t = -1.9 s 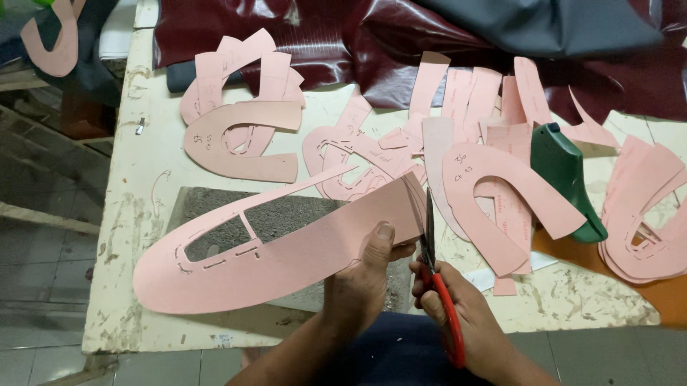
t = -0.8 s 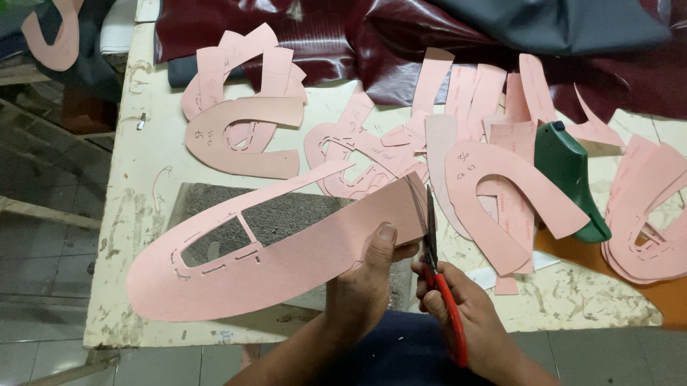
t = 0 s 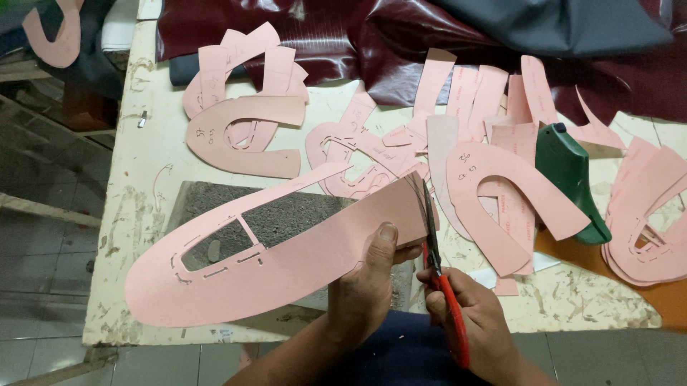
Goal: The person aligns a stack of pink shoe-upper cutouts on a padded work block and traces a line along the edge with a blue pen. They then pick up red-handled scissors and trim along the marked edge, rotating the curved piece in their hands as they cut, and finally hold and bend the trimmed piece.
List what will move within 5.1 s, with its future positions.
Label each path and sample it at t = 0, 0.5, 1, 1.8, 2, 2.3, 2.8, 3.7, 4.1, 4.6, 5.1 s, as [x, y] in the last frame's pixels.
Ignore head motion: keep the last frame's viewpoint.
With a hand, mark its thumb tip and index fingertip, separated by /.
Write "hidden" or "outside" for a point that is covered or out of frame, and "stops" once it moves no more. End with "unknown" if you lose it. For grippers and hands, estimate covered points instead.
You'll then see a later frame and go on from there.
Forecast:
pink U-shaped shoe-upper cutout with slots: [279, 268] [272, 272] [275, 270] [281, 281] [281, 276] [281, 271] [276, 265] [277, 258] [281, 262] [280, 257] [274, 253]
left hand: [388, 227]/[406, 223] [384, 233]/[403, 228] [387, 238]/[406, 234] [396, 249]/[416, 247] [397, 252]/[418, 252] [395, 249]/[415, 247] [386, 247]/[410, 248] [387, 252]/[410, 256] [392, 257]/[412, 258] [389, 256]/[410, 261] [385, 254]/[403, 262]
right hand: [432, 292]/[420, 280] [425, 292]/[414, 278] [432, 298]/[420, 285] [434, 299]/[421, 284] [437, 299]/[424, 287] [439, 299]/[426, 287] [437, 304]/[427, 289] [438, 303]/[425, 290] [434, 297]/[425, 296] [438, 297]/[428, 293] [435, 297]/[427, 289]

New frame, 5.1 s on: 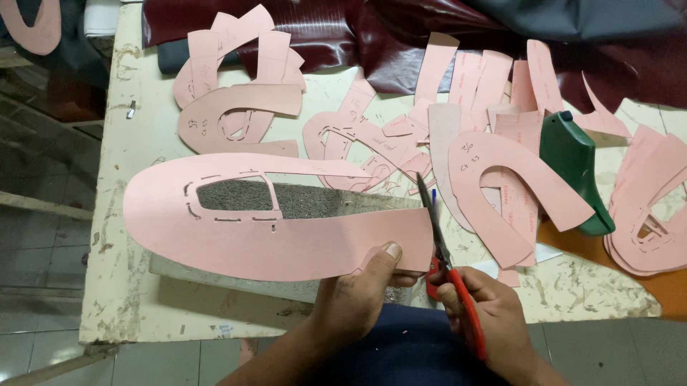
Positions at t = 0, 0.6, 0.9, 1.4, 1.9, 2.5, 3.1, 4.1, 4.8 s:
pink U-shaped shoe-upper cutout with slots: [279, 247] [322, 262] [309, 234] [257, 189] [274, 216] [288, 305] outside [328, 368] [301, 332]
red-handled scissors: [447, 265] [462, 220] [414, 214] [425, 211] [403, 230] [397, 317] outside [343, 324] [343, 324]
left hand: [391, 247]/[409, 255] [380, 287]/[378, 241] [356, 282]/[363, 252] [318, 202]/[322, 179] [326, 213]/[320, 198] [334, 310]/[338, 292] outside outside/[305, 374] [258, 371]/[250, 363]
right hand: [440, 288]/[431, 280] [459, 238]/[455, 232] [412, 224]/[416, 221] [410, 226]/[427, 219] [399, 242]/[413, 238] [393, 329]/[394, 303] outside/[366, 377] [351, 358]/[360, 340] outside

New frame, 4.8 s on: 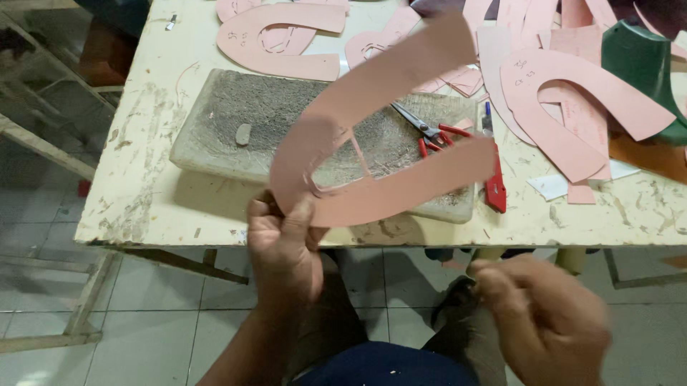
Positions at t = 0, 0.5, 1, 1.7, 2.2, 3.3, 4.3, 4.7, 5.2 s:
pink U-shaped shoe-upper cutout with slots: [370, 145] [402, 219] [402, 232] [406, 249] [375, 269] [404, 270] [390, 290] [396, 302] [394, 306]
left hand: [302, 205]/[291, 192] [385, 276]/[390, 265] [377, 270]/[383, 262] [367, 257]/[374, 254] [362, 239]/[365, 201] [410, 234]/[430, 218] [427, 267]/[449, 256] [415, 257]/[429, 241] [410, 260]/[421, 250]
right hand: [478, 268]/[476, 254] [431, 270]/[434, 271] [441, 274]/[433, 268] [458, 261]/[451, 257] [435, 316]/[417, 304] [420, 284]/[417, 289] [459, 259]/[478, 217] [455, 251]/[446, 243] [449, 260]/[442, 250]

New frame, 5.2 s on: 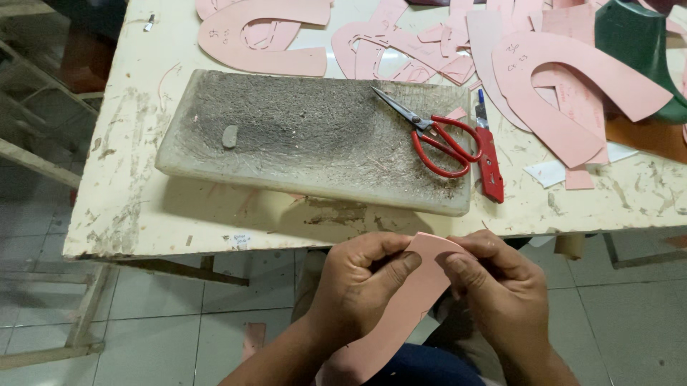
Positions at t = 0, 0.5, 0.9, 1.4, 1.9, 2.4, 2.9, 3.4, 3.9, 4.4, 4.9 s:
pink U-shaped shoe-upper cutout with slots: [399, 307] [418, 306] [381, 209] [408, 179] [407, 171] [392, 180] [386, 178] [340, 184] [344, 209] [317, 234] [322, 242]
left hand: [414, 260]/[424, 248] [421, 281]/[419, 272] [431, 324]/[445, 318] [405, 257]/[418, 274] [404, 255]/[414, 263] [411, 262]/[418, 259] [408, 258]/[414, 262] [392, 246]/[404, 246] [383, 249]/[398, 255] [402, 266]/[418, 258] [366, 253]/[379, 247]
right hand: [454, 256]/[445, 246] [474, 288]/[469, 274] [482, 283]/[466, 280] [464, 268]/[455, 268] [453, 270]/[449, 272] [443, 273]/[442, 278] [440, 269]/[428, 261] [435, 285]/[425, 268] [437, 271]/[418, 263] [443, 261]/[434, 259] [437, 267]/[425, 270]

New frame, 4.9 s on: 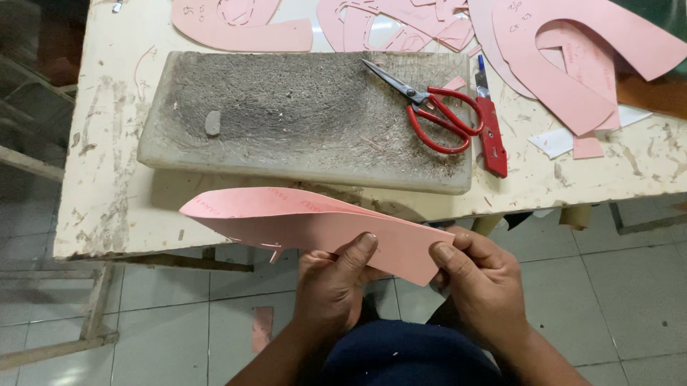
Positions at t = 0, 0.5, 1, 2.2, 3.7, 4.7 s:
pink U-shaped shoe-upper cutout with slots: [320, 229] [354, 179] [376, 163] [315, 201] [293, 251] [264, 164]
left hand: [365, 239]/[379, 232] [377, 205]/[398, 200] [388, 188]/[412, 192] [386, 249]/[392, 246] [377, 254]/[387, 248] [352, 219]/[359, 215]
right hand: [441, 248]/[429, 252] [424, 260]/[427, 264] [423, 256]/[423, 260] [420, 271]/[413, 258] [426, 262]/[422, 256] [451, 139]/[460, 133]

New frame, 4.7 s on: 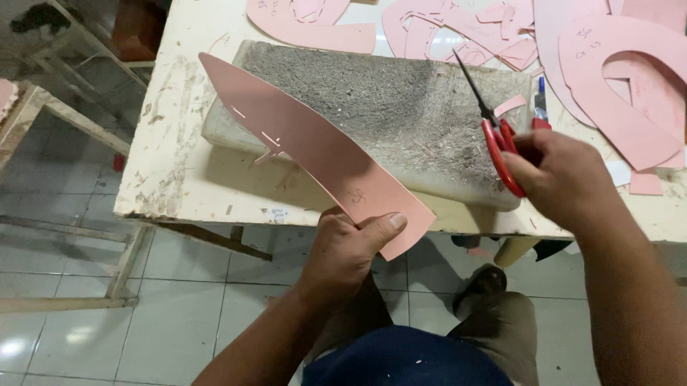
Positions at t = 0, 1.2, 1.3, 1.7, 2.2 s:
pink U-shaped shoe-upper cutout with slots: [320, 155] [373, 175] [372, 175] [353, 154] [450, 168]
red-handled scissors: [492, 124] [515, 271] [514, 269] [517, 256] [540, 246]
left hand: [396, 221]/[402, 218] [459, 230]/[473, 240] [458, 230]/[469, 241] [438, 213]/[450, 219] [465, 253]/[476, 258]
right hand: [501, 157]/[510, 153] [453, 276]/[472, 253] [455, 280]/[475, 256] [475, 283]/[489, 251] [485, 271]/[495, 249]

